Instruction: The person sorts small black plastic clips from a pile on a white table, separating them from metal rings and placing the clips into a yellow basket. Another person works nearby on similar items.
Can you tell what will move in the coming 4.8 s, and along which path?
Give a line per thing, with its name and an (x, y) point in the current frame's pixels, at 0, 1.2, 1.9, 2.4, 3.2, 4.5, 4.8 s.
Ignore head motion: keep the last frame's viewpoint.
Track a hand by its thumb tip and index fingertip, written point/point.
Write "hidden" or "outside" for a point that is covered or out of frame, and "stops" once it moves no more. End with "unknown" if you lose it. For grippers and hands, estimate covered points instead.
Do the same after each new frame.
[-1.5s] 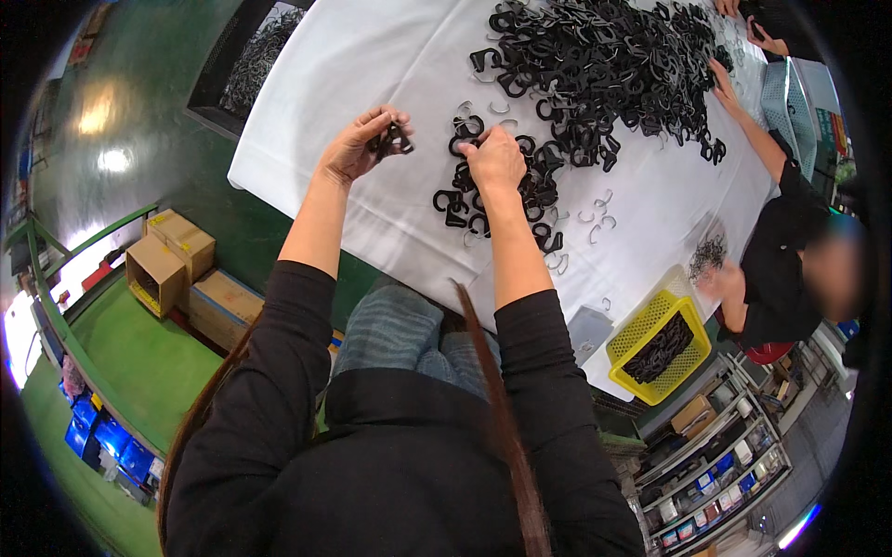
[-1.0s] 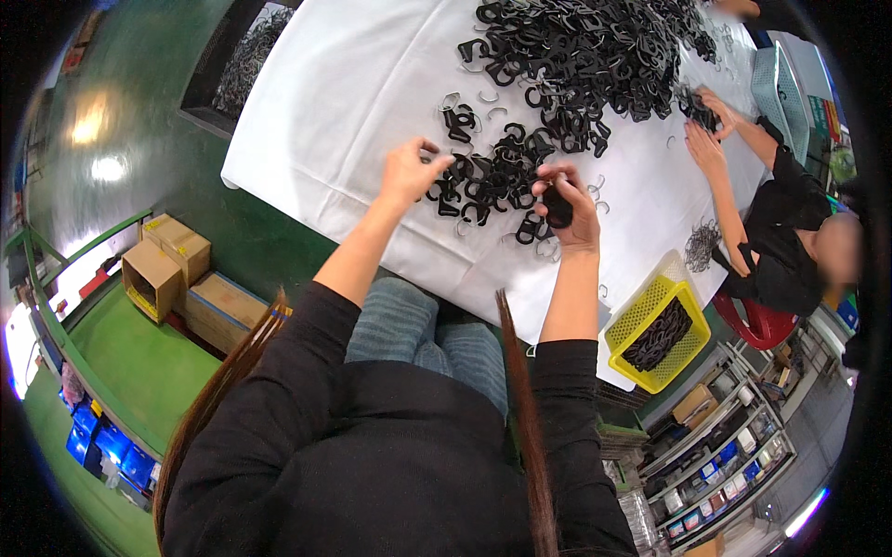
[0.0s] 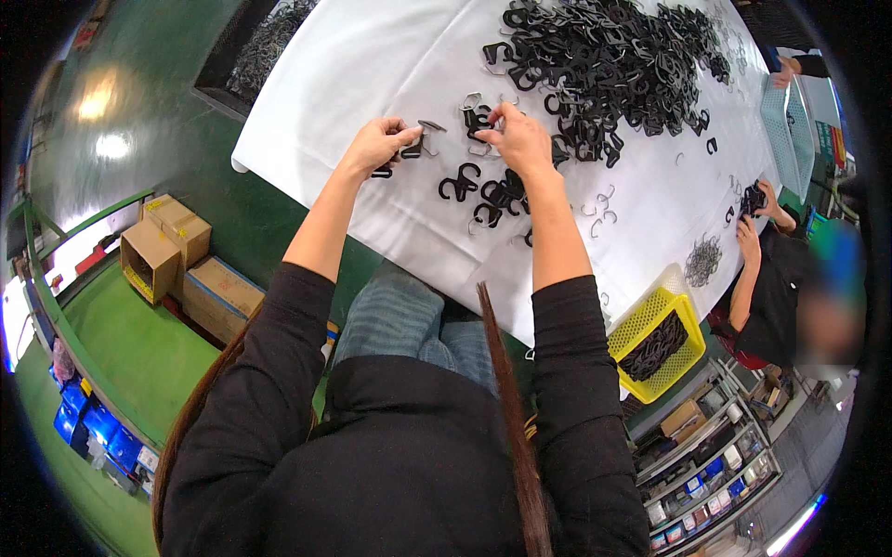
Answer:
handful of black plastic clips: (404, 143) (479, 157) hidden hidden hidden hidden hidden
handful of black plastic clips: (488, 128) (584, 331) hidden hidden hidden hidden hidden
handful of black plastic clips: hidden hidden hidden hidden (503, 139) (487, 118) (466, 117)
handful of black plastic clips: hidden hidden hidden (569, 232) (564, 189) (575, 208) (588, 227)
left hand: (422, 131)/(410, 144) (498, 174)/(485, 160) (605, 249)/(617, 229) (535, 170)/(535, 157) (515, 150)/(503, 135) (505, 116)/(497, 119) (474, 118)/(464, 118)
right hand: (480, 135)/(495, 121) (586, 323)/(585, 325) (628, 302)/(638, 299) (562, 223)/(564, 220) (562, 190)/(562, 189) (569, 209)/(575, 207) (582, 224)/(589, 221)

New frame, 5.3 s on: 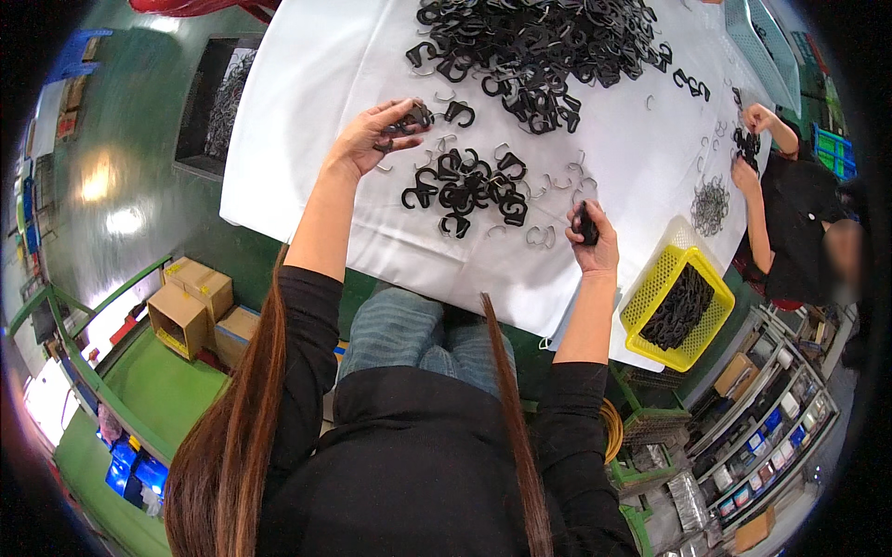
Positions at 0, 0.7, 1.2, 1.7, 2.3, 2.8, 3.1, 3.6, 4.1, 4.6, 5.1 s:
handful of black plastic clips: (406, 125) (400, 148) (411, 120) (410, 121) (372, 164) (363, 181) (399, 210) (579, 265) hidden hidden hidden
handful of black plastic clips: (587, 224) (455, 141) (465, 113) (524, 174) (503, 179) (476, 183) (501, 205) (635, 327) hidden hidden hidden
left hand: (409, 106)/(417, 105) (420, 143)/(426, 136) (423, 123)/(406, 120) (418, 131)/(409, 109) (379, 151)/(389, 146) (377, 162)/(386, 155) (416, 186)/(415, 196) (599, 263)/(603, 255) (721, 330)/(714, 285) (463, 176)/(449, 149) (440, 150)/(434, 146)
right hand: (591, 204)/(587, 197) (433, 122)/(433, 127) (466, 116)/(483, 101) (510, 160)/(509, 150) (483, 181)/(489, 179) (461, 209)/(468, 186) (483, 211)/(492, 201) (641, 323)/(642, 319) (693, 328)/(692, 329) (510, 187)/(528, 168) (534, 168)/(538, 163)

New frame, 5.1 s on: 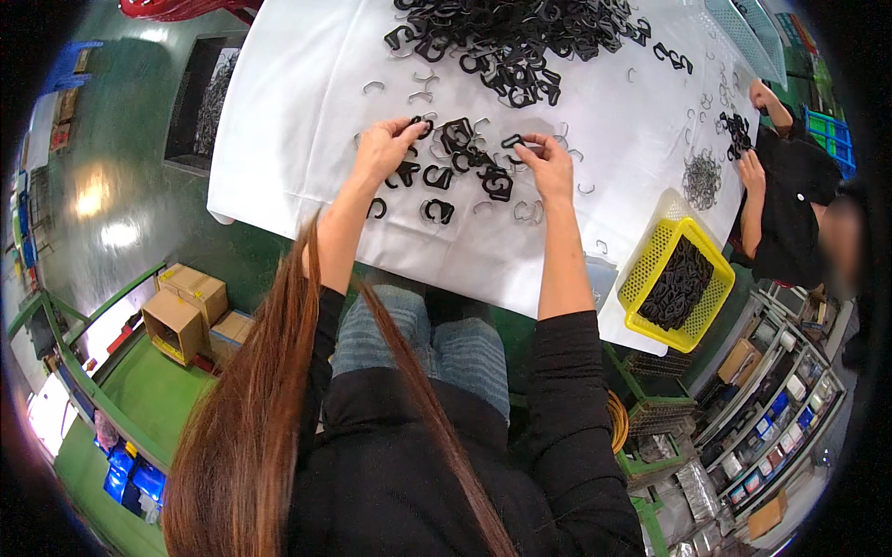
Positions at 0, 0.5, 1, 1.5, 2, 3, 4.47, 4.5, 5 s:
handful of black plastic clips: (415, 128) (368, 164) (387, 168) (370, 205) (384, 219) (464, 164) (415, 189) (413, 189) (398, 183)
handful of black plastic clips: (520, 145) (457, 135) (535, 169) (408, 174) (507, 187) (525, 197) hidden hidden hidden
black plastic clip: hidden hidden hidden hidden hidden hidden (461, 158) (463, 158) (512, 156)
left hand: (421, 130)/(417, 128) (385, 134)/(383, 149) (392, 156)/(399, 153) (380, 204)/(359, 195) (380, 196)/(390, 206) (470, 170)/(462, 158) (392, 164)/(415, 158) (390, 162)/(412, 156) (375, 161)/(393, 152)
right hand: (518, 143)/(522, 140) (453, 131)/(475, 133) (533, 159)/(529, 152) (402, 186)/(411, 164) (490, 195)/(510, 181) (521, 188)/(519, 181) (462, 177)/(476, 171) (464, 174)/(480, 166) (514, 163)/(520, 155)

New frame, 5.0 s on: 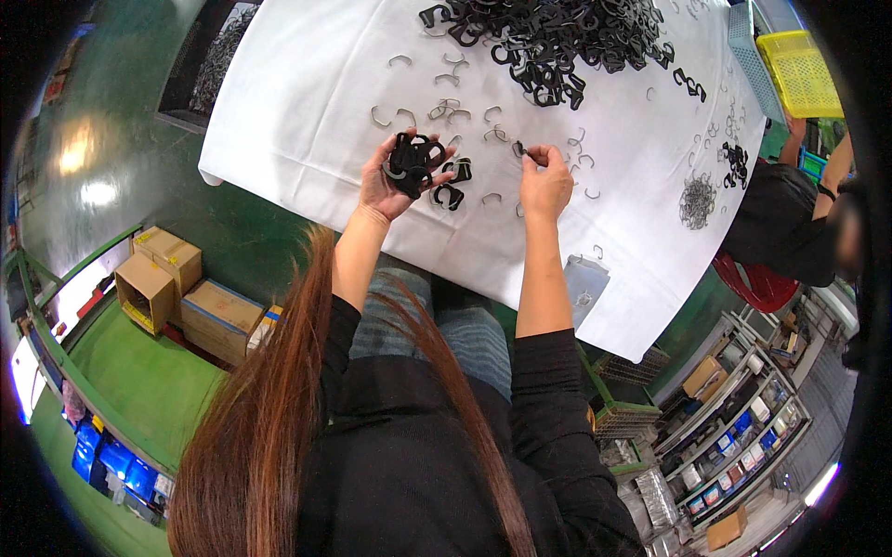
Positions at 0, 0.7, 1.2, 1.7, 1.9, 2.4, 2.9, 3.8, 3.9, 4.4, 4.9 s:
handful of black plastic clips: (413, 163) (406, 164) (409, 167) (397, 160) (381, 160) (398, 173) (379, 172) (631, 317) (643, 321) stops
black plastic clip: (459, 170) (460, 177) (493, 164) hidden hidden hidden hidden hidden hidden hidden hidden
black plastic clip: (447, 196) (447, 196) (447, 196) (445, 199) (473, 192) (477, 191) hidden hidden hidden hidden hidden
bunch of open metal rings: (470, 123) (470, 123) (470, 123) (470, 123) (470, 123) (470, 123) (470, 123) (470, 123) (470, 123) (470, 123) (452, 133)
left hand: (391, 136)/(412, 130) (377, 137)/(401, 133) (385, 139)/(410, 137) (377, 137)/(398, 130) (362, 139)/(381, 129) (375, 149)/(397, 144) (354, 152)/(375, 142) (668, 318)/(663, 324) (667, 331)/(662, 315) (468, 242)/(484, 220) (519, 256)/(545, 242)
right hand: (528, 159)/(535, 152) (466, 183)/(463, 177) (493, 163)/(496, 157) (445, 205)/(457, 194) (463, 195)/(470, 189) (487, 173)/(489, 169) (439, 168)/(446, 152) (580, 330)/(596, 327) (584, 333)/(598, 334) (584, 208)/(612, 223) (494, 126)/(521, 105)

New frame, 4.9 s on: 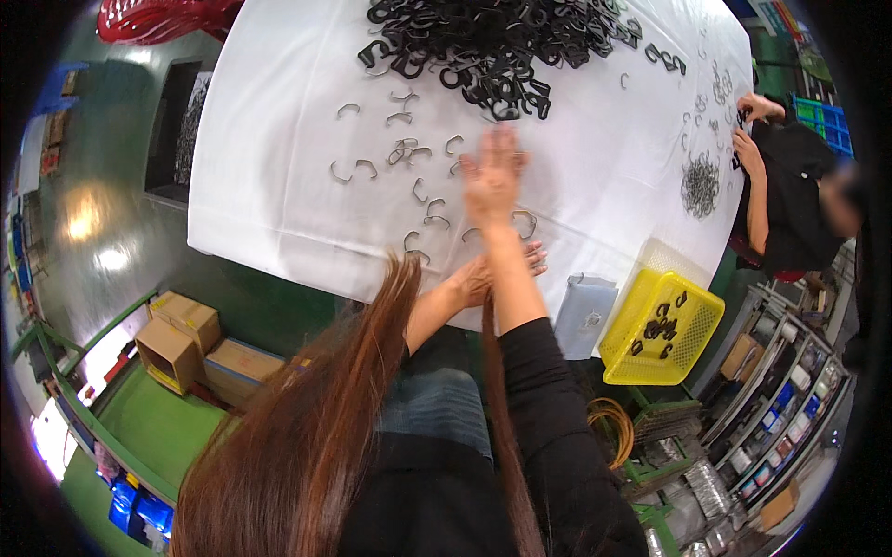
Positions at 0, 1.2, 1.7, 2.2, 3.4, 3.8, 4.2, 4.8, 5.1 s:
bunch of open metal rings: (425, 170) (340, 162) (347, 150) (279, 156) hidden hidden hidden hidden hidden
black plastic clip: (374, 54) (374, 54) (325, 83) (510, 241) (637, 350) hidden hidden hidden hidden
clump of black plastic clips: hidden hidden hidden hidden (465, 61) (465, 61) (472, 55) (505, 141) (489, 166)
left hand: (515, 286)/(541, 267) (451, 259)/(466, 234) (403, 136)/(406, 100) (334, 188)/(344, 155) (194, 146)/(175, 126) (340, 42)/(335, 38) (429, 4)/(421, 8) (466, 92)/(469, 98) (420, 94)/(419, 89)
right hand: (462, 155)/(486, 127) (305, 110)/(318, 95) (291, 88)/(303, 77) (473, 235)/(489, 237) (642, 349)/(645, 354) (602, 218)/(620, 204) (486, 86)/(532, 71) (555, 158)/(562, 147) (593, 223)/(597, 215)

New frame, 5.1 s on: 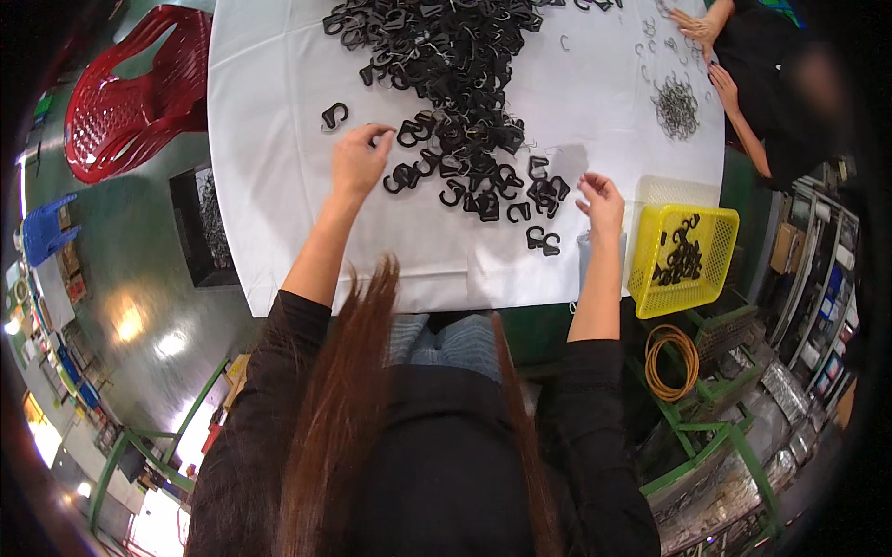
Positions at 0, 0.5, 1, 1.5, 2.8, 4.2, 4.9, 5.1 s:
handful of black plastic clips: hidden (534, 195) (572, 224) (541, 180) (613, 242) hidden hidden hidden
handful of black plastic clips: hidden hidden (448, 180) (477, 172) (511, 180) (466, 213) (457, 223) (451, 211)
handful of black plastic clips: hidden hidden hidden hidden hidden (565, 253) (552, 214) (571, 226)
left hand: (392, 137)/(390, 132) (474, 210)/(494, 190) (460, 160)/(465, 171) (486, 193)/(484, 175) (514, 191)/(507, 174) (490, 196)/(480, 191) (460, 205)/(468, 200) (475, 212)/(456, 205)
right hand: (582, 184)/(584, 175) (524, 201)/(541, 195) (581, 215)/(571, 213) (529, 178)/(542, 182) (602, 241)/(609, 236) (563, 245)/(562, 235) (554, 216)/(559, 211) (568, 216)/(565, 210)

